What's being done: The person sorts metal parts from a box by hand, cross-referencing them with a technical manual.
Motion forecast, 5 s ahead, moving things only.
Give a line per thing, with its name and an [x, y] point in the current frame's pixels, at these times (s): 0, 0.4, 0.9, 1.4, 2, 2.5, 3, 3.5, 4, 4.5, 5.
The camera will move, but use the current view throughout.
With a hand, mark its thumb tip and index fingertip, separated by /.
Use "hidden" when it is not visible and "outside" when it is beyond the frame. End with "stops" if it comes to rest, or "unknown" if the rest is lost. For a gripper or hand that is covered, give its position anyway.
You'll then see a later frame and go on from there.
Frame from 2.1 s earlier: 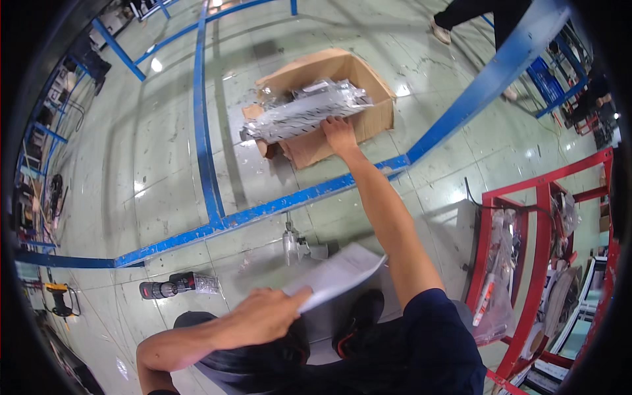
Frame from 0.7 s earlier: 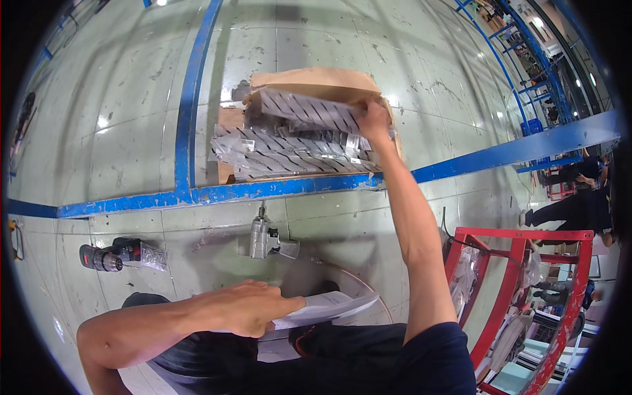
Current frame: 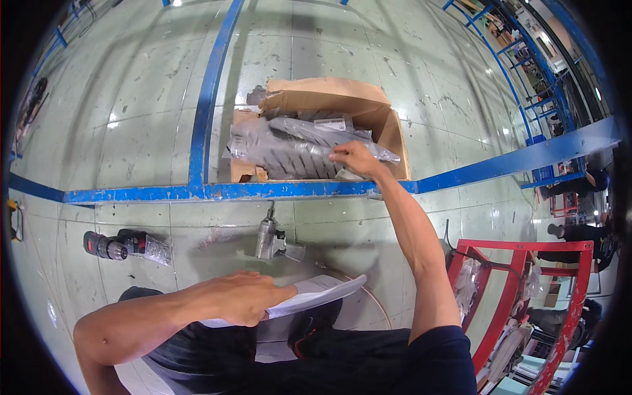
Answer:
white paper manual: [306, 295] [300, 304] [295, 307] [295, 305] [293, 308] [284, 308] [272, 308] [265, 311] [263, 314] [261, 314] [258, 314]
wide metal part in striped plastic: [301, 153] [337, 84] [340, 88] [348, 90] [295, 150] [283, 172] stops
flat metal part in striped plastic: [331, 136] [331, 136] [331, 136] [331, 136] [320, 133] [310, 130] [338, 116] [316, 114] [309, 126] [339, 127] [339, 127]
left hand: [267, 312]/[281, 296] [261, 321]/[267, 305] [237, 321]/[260, 309] [238, 322]/[261, 311] [238, 325]/[263, 316] [236, 326]/[263, 314] [236, 323]/[262, 314] [239, 328]/[268, 315] [242, 327]/[262, 322] [244, 332]/[264, 324] [239, 330]/[256, 324]
right hand: [331, 161]/[333, 160] [357, 92]/[349, 93] [356, 92]/[348, 93] [363, 88]/[356, 89] [315, 138]/[320, 133] [331, 141]/[335, 137] [338, 102]/[331, 113] [348, 137]/[332, 123] [338, 148]/[330, 128] [276, 173]/[294, 166] [302, 130]/[315, 142]

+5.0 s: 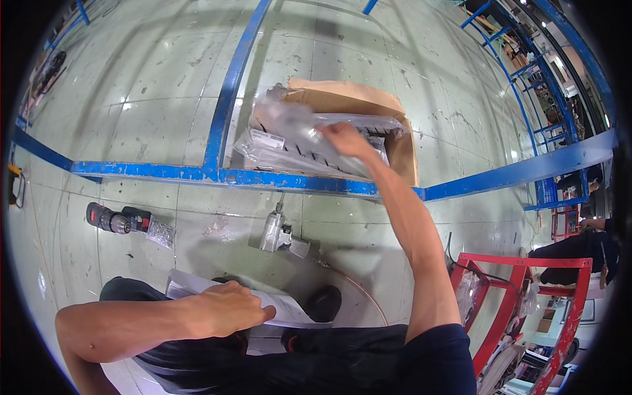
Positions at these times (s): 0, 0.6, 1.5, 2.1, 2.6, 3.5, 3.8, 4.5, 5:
white paper manual: [259, 303] [252, 301] [232, 299] [244, 297] [240, 298] [230, 304] stops
wide metal part in striped plastic: [301, 165] [301, 165] [301, 165] [326, 120] [301, 103] stops
long narrow metal part in striped plastic: [311, 130] [313, 124] [321, 140] [321, 140] [320, 137] [346, 94] [351, 92] [365, 104] [346, 104]
left hand: [237, 317]/[255, 313] [234, 318]/[263, 308] [233, 327]/[255, 316] [244, 323]/[259, 313] [235, 324]/[259, 313] [237, 333]/[246, 327] [239, 335]/[244, 328] stops
right hand: [317, 128]/[329, 141] [317, 106]/[324, 117] [336, 109]/[339, 109] [337, 129]/[338, 129] [329, 153]/[335, 132] [389, 80]/[318, 106] [402, 76]/[317, 99] [413, 80]/[328, 97] [390, 102]/[317, 95]

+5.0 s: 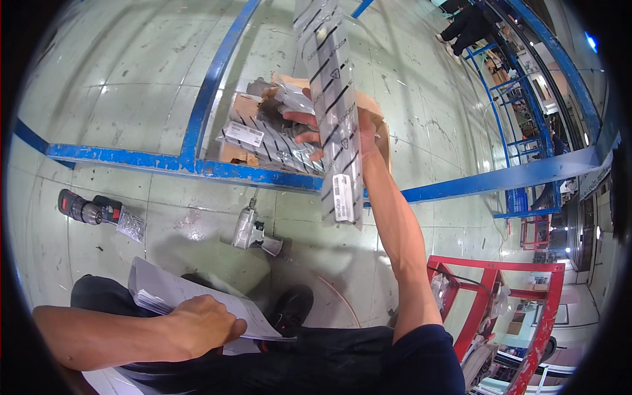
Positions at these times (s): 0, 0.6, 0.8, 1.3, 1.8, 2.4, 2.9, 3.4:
white paper manual: [202, 301] [210, 292] [200, 296] [139, 286] [190, 289] [180, 275] [179, 260] [170, 290]
long metal part in striped plastic: [275, 144] [275, 144] [275, 144] [275, 144] [275, 144] [277, 158] [295, 64] [158, 120]
long narrow metal part in striped plastic: [334, 104] [298, 152] [254, 121] [168, 102] stops
left hand: [220, 336]/[222, 329] [236, 352]/[244, 347] [219, 318]/[241, 323] [148, 363]/[191, 382] [189, 356]/[196, 354] [218, 326]/[215, 322] [214, 312]/[210, 304] [194, 325]/[200, 317]
right hand: [378, 105]/[305, 93] [320, 181]/[300, 166] [254, 96]/[238, 99] [171, 100]/[175, 99] [177, 88]/[180, 74] [305, 174]/[307, 147] [267, 58]/[273, 42] [158, 104]/[164, 97]

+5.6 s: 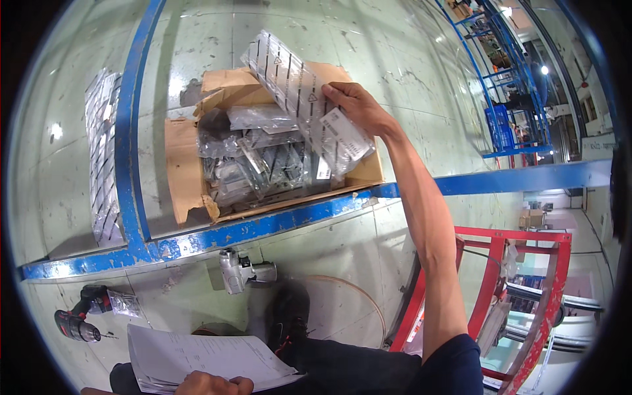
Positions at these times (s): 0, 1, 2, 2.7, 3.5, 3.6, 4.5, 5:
wide metal part in striped plastic: [306, 102] [297, 83] hidden hidden hidden hidden hidden hidden
flat metal part in striped plastic: [265, 118] [265, 118] [295, 100] [305, 106] [359, 135] [378, 121] [372, 95] [339, 91]
left hand: outside/[214, 391] [212, 388]/[220, 378] [221, 387]/[227, 390] outside/[239, 384] outside/[234, 390] outside/[233, 391] outside/[230, 389] [220, 392]/[224, 380]
right hand: [325, 88]/[317, 103] [299, 126]/[309, 88] [303, 96]/[299, 93] [317, 109]/[309, 102] [363, 102]/[348, 88] [381, 96]/[368, 82] [391, 82]/[387, 80] [355, 84]/[349, 77]

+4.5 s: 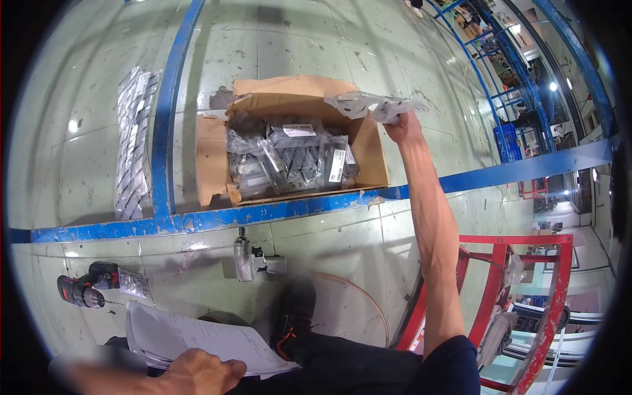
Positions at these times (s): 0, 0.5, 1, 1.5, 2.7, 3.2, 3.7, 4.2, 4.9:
white paper manual: [205, 341] [205, 340] [207, 333] [204, 331] [203, 332] [193, 335] [201, 338] [196, 342] [196, 341]
flat metal part in striped plastic: [375, 105] [346, 102] [313, 108] [288, 126] stops
thick metal hinge in striped plastic: hidden hidden hidden [280, 168] [298, 137] [260, 145] [314, 107] [296, 108] [259, 118]
left hand: [220, 376]/[229, 365] [217, 372]/[223, 361] [213, 349]/[217, 361] [230, 372]/[233, 362] [241, 368]/[236, 376] [219, 381]/[232, 359] [214, 380]/[229, 362] [215, 384]/[226, 368] [219, 382]/[232, 363]
right hand: [394, 97]/[390, 95] [362, 98]/[357, 92] [303, 96]/[308, 93] [265, 188]/[248, 174] [309, 111]/[308, 112] [284, 170]/[289, 144] [308, 93]/[302, 94] [287, 84]/[287, 90] [252, 136]/[254, 126]

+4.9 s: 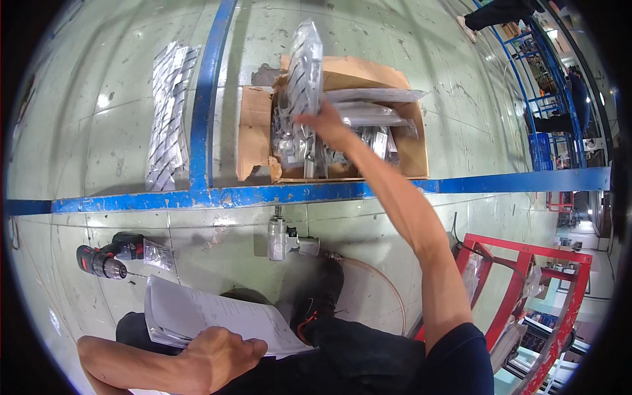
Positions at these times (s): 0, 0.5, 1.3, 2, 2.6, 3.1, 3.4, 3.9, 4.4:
white paper manual: [222, 318] [220, 319] [207, 321] [193, 319] [208, 328] [215, 327] [220, 323] [220, 317] [219, 313]
thick metal hinge in striped plastic: [306, 97] [299, 98] [272, 177] [289, 182] [376, 95] [399, 85] [395, 88] [390, 93] [395, 100]
left hand: [240, 362]/[256, 343] [239, 363]/[253, 347] [247, 362]/[248, 352] [244, 362]/[244, 354] [239, 371]/[244, 360] [230, 367]/[245, 352] [232, 360]/[246, 343] [233, 358]/[246, 342] [232, 350]/[244, 334]
right hand: [298, 114]/[300, 104] [301, 138]/[314, 110] [351, 130]/[349, 117] [350, 121]/[368, 125] [418, 145]/[432, 138] [412, 130]/[432, 116] [411, 133]/[430, 117] [408, 132]/[432, 117] [345, 143]/[348, 119]

